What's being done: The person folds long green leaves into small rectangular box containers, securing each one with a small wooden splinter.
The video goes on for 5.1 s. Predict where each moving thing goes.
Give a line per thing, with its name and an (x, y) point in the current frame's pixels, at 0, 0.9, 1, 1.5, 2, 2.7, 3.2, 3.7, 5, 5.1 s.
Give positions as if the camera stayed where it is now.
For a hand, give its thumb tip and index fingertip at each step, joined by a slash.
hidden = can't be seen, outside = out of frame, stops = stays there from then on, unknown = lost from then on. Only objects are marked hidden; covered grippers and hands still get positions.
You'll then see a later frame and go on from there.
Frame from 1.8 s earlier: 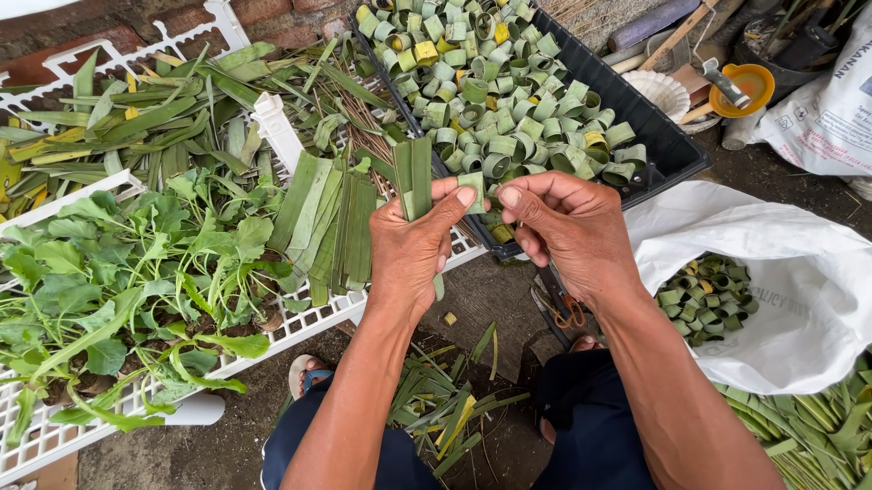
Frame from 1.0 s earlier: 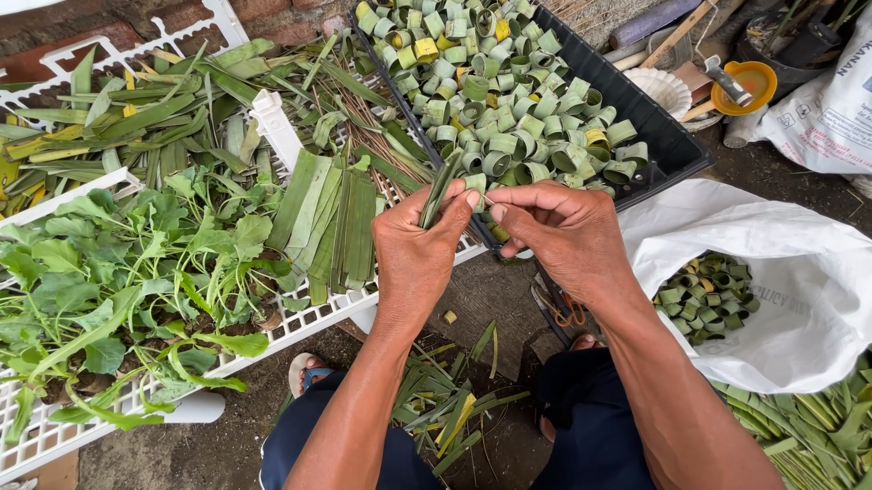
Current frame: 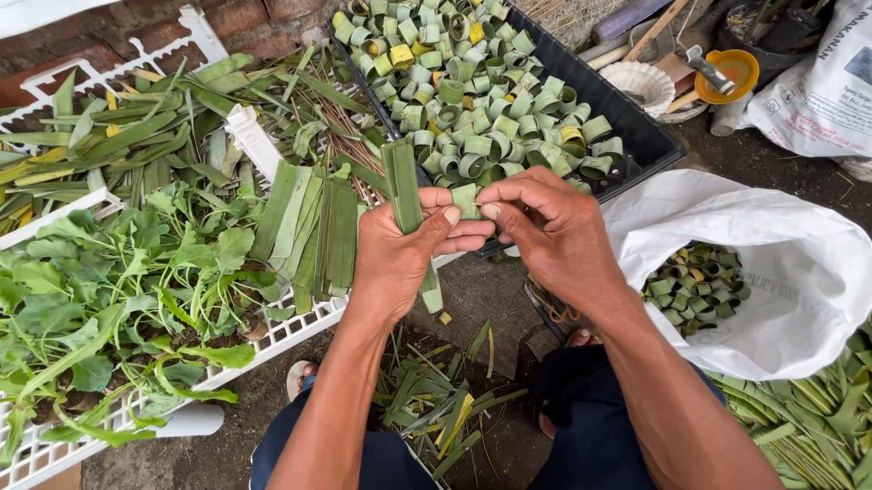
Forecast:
bunch of flat green leaf strips: (406, 204) (421, 215) (418, 212) (397, 205) (484, 163) (463, 168) (466, 189) (401, 216) (373, 259) (363, 259)
green leaf strip for a small box: hidden hidden hidden hidden hidden (482, 149) (510, 193) (466, 224) (454, 259) (448, 262)
left hand: (457, 211)/(457, 201) (462, 229)/(465, 217) (464, 224)/(466, 210) (446, 216)/(442, 209) (526, 154)/(517, 159) (489, 154)/(488, 157) (504, 206)/(506, 208) (427, 223)/(429, 226) (426, 269)/(428, 258) (420, 267)/(415, 249)
right hand: (493, 205)/(478, 198) (491, 216)/(480, 214) (488, 216)/(482, 214) (488, 209)/(477, 198) (612, 182)/(598, 171) (532, 308)/(525, 304) (562, 211)/(574, 170) (495, 214)/(497, 201) (465, 257)/(459, 238) (461, 262)/(456, 243)

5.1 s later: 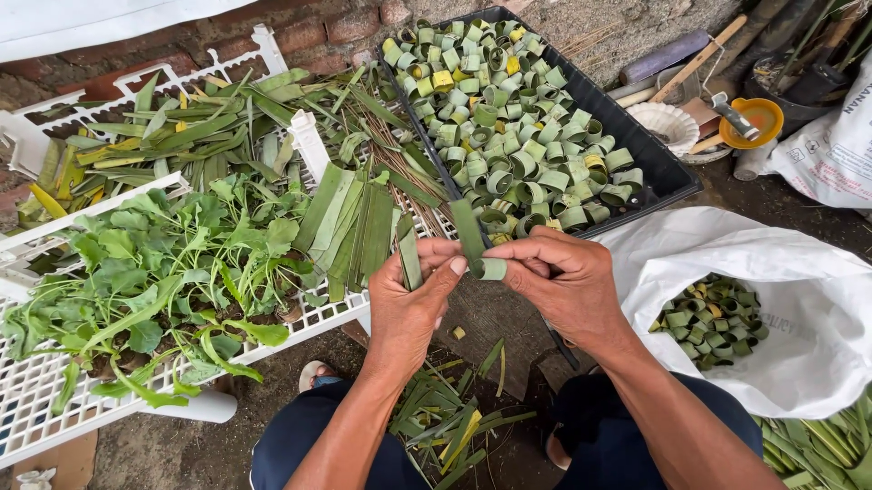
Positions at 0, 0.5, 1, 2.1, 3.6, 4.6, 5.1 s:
bunch of flat green leaf strips: (409, 255) (419, 254) (438, 267) (422, 247) (469, 260) (419, 230) (420, 231)
green leaf strip for a small box: (485, 263) (483, 265) (479, 269) (472, 262) (482, 265) (471, 239) (468, 246)
left hand: (459, 266)/(455, 249) (472, 270)/(463, 238) (465, 273)/(470, 247) (468, 267)/(463, 260) (473, 261)/(490, 250) (460, 251)/(462, 238) (460, 254)/(464, 243)
right hand: (497, 262)/(494, 245) (489, 264)/(490, 252) (485, 261)/(492, 247) (494, 255)/(494, 231) (492, 266)/(498, 260) (490, 244)/(485, 243) (489, 249)/(480, 247)

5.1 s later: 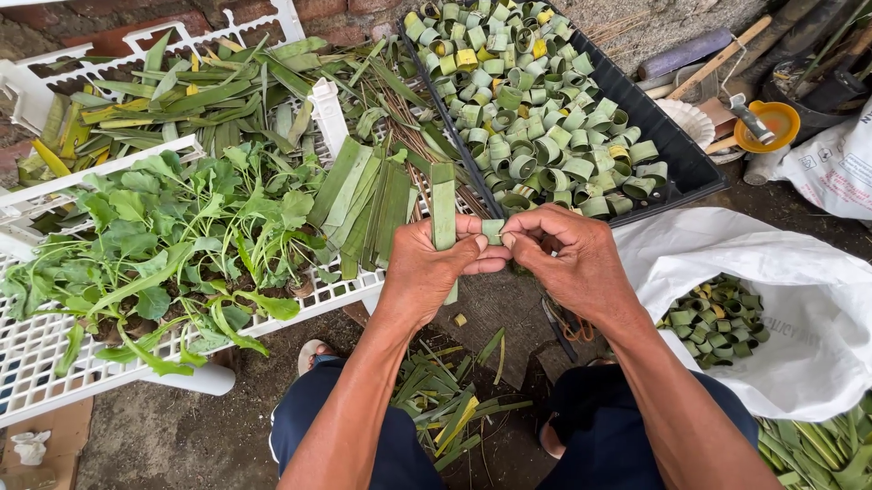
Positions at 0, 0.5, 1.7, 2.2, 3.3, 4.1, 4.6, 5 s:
bunch of flat green leaf strips: (443, 214) (446, 216) (445, 220) (443, 227) (510, 103) (349, 148) (352, 156) (361, 157)
left hand: (483, 240)/(486, 228) (482, 245)/(488, 232) (486, 251)/(488, 231) (486, 240)/(485, 233) (538, 104)/(533, 146) (365, 162)/(390, 166) (370, 169)/(401, 176) (375, 163)/(400, 166)
right hand: (514, 236)/(505, 233) (515, 237)/(503, 229) (517, 234)/(508, 230) (511, 242)/(510, 241) (652, 237)/(664, 240) (473, 306)/(489, 309) (472, 260)/(478, 268) (461, 265)/(484, 262)

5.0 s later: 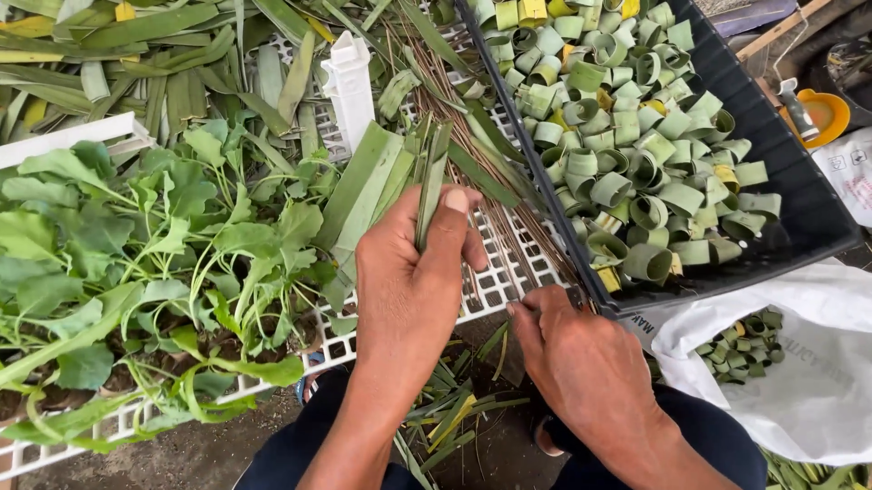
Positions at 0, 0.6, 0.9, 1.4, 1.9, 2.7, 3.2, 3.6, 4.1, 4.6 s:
bunch of flat green leaf strips: (432, 188) (429, 178) (420, 183) (437, 184) (426, 188) (520, 225) (530, 244) (505, 241) (548, 338) (548, 348)
long thin wooden splinter: hidden hidden hidden (505, 239) (515, 268) (555, 252) (570, 255) (552, 237) (603, 333) (622, 363)
left hand: (457, 204)/(483, 203) (454, 195)/(475, 189) (431, 199)/(461, 200) (432, 208)/(460, 210) (444, 220)/(467, 227) (568, 266)/(563, 258) (576, 286)/(581, 275) (552, 275)/(564, 268) (567, 378)/(561, 370) (557, 389)/(543, 412)
right hand: (521, 312)/(546, 308) (530, 306)/(535, 288) (523, 290)/(523, 268) (506, 272)/(513, 265) (541, 315)/(546, 321) (606, 400)/(602, 394) (636, 310)/(632, 293) (615, 306)/(611, 294) (788, 212)/(749, 175) (798, 207)/(793, 175)

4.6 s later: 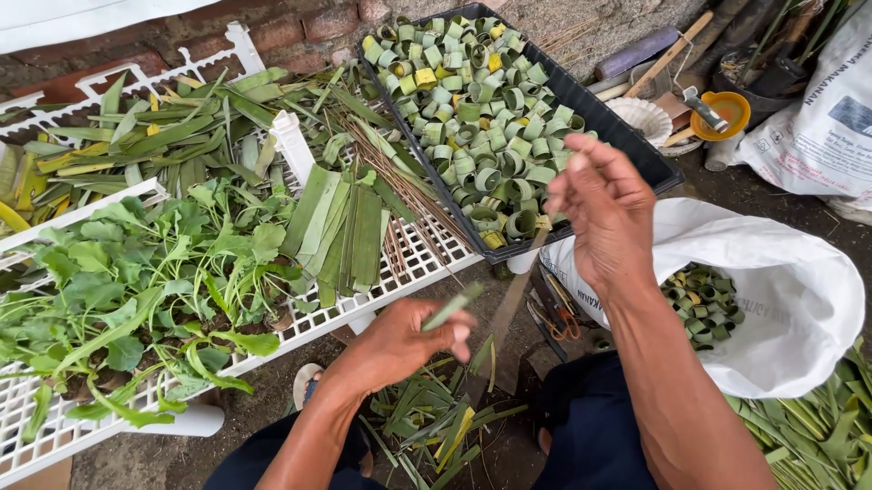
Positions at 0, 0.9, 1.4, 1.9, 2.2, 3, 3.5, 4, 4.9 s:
bunch of flat green leaf strips: (451, 308) (436, 252) (432, 237) (449, 259) (425, 228) (437, 239) (443, 238) (401, 222) (475, 257)
pale green leaf strip for a small box: hidden (444, 255) (488, 228) (500, 253) (490, 247) (474, 259) (473, 259) (449, 229) (469, 235)
long thin wooden splinter: (508, 306) hidden hidden hidden hidden hidden hidden (467, 248) hidden
left hand: (463, 339)/(457, 361) (455, 276)/(469, 267) (449, 252)/(465, 260) (478, 277)/(481, 278) (451, 241)/(462, 233) (462, 248)/(468, 249) (469, 263)/(464, 263) (444, 236)/(435, 225) (465, 256)/(471, 237)
right hand: (580, 157)/(577, 137) (463, 248)/(462, 219) (516, 212)/(527, 191) (517, 213)/(507, 193) (493, 238)/(485, 217) (475, 252)/(473, 241) (482, 249)/(481, 239) (483, 243)/(467, 219) (485, 259)/(465, 236)

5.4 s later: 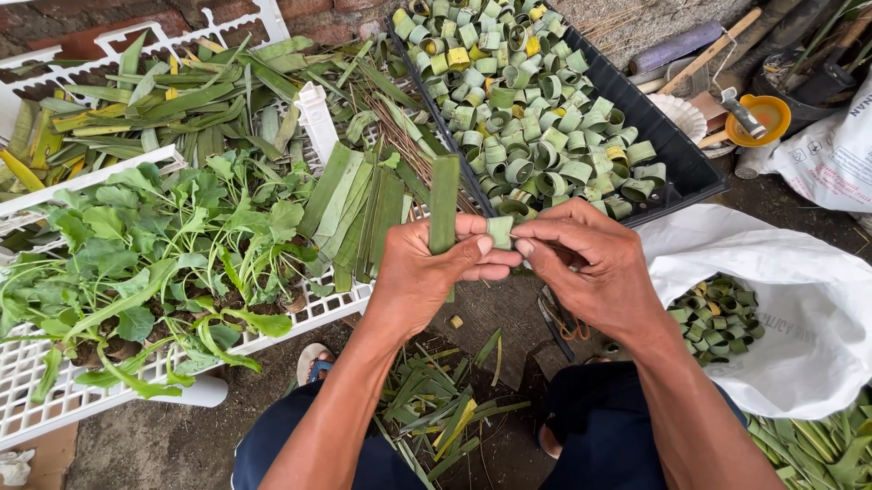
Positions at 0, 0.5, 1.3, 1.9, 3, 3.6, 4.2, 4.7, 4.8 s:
bunch of flat green leaf strips: (443, 206) (456, 213) (537, 269) (551, 142) (520, 216) (496, 193) (491, 233) (474, 231) (483, 213)
long thin wooden splinter: hidden hidden (657, 294) hidden outside hidden hidden hidden hidden
left hand: (487, 246)/(493, 229) (489, 254)/(498, 240) (510, 255)/(523, 244) (557, 157)/(513, 126) (541, 184)/(558, 202) (505, 199)/(529, 180) (494, 204)/(520, 182) (494, 216)/(511, 207) (489, 221)/(513, 206)
right hand: (525, 240)/(512, 228) (525, 244)/(513, 237) (523, 246)/(519, 236) (681, 207)/(672, 194) outside (657, 358)/(585, 329) (705, 164)/(652, 138) (505, 215)/(508, 175) (500, 212)/(502, 175)

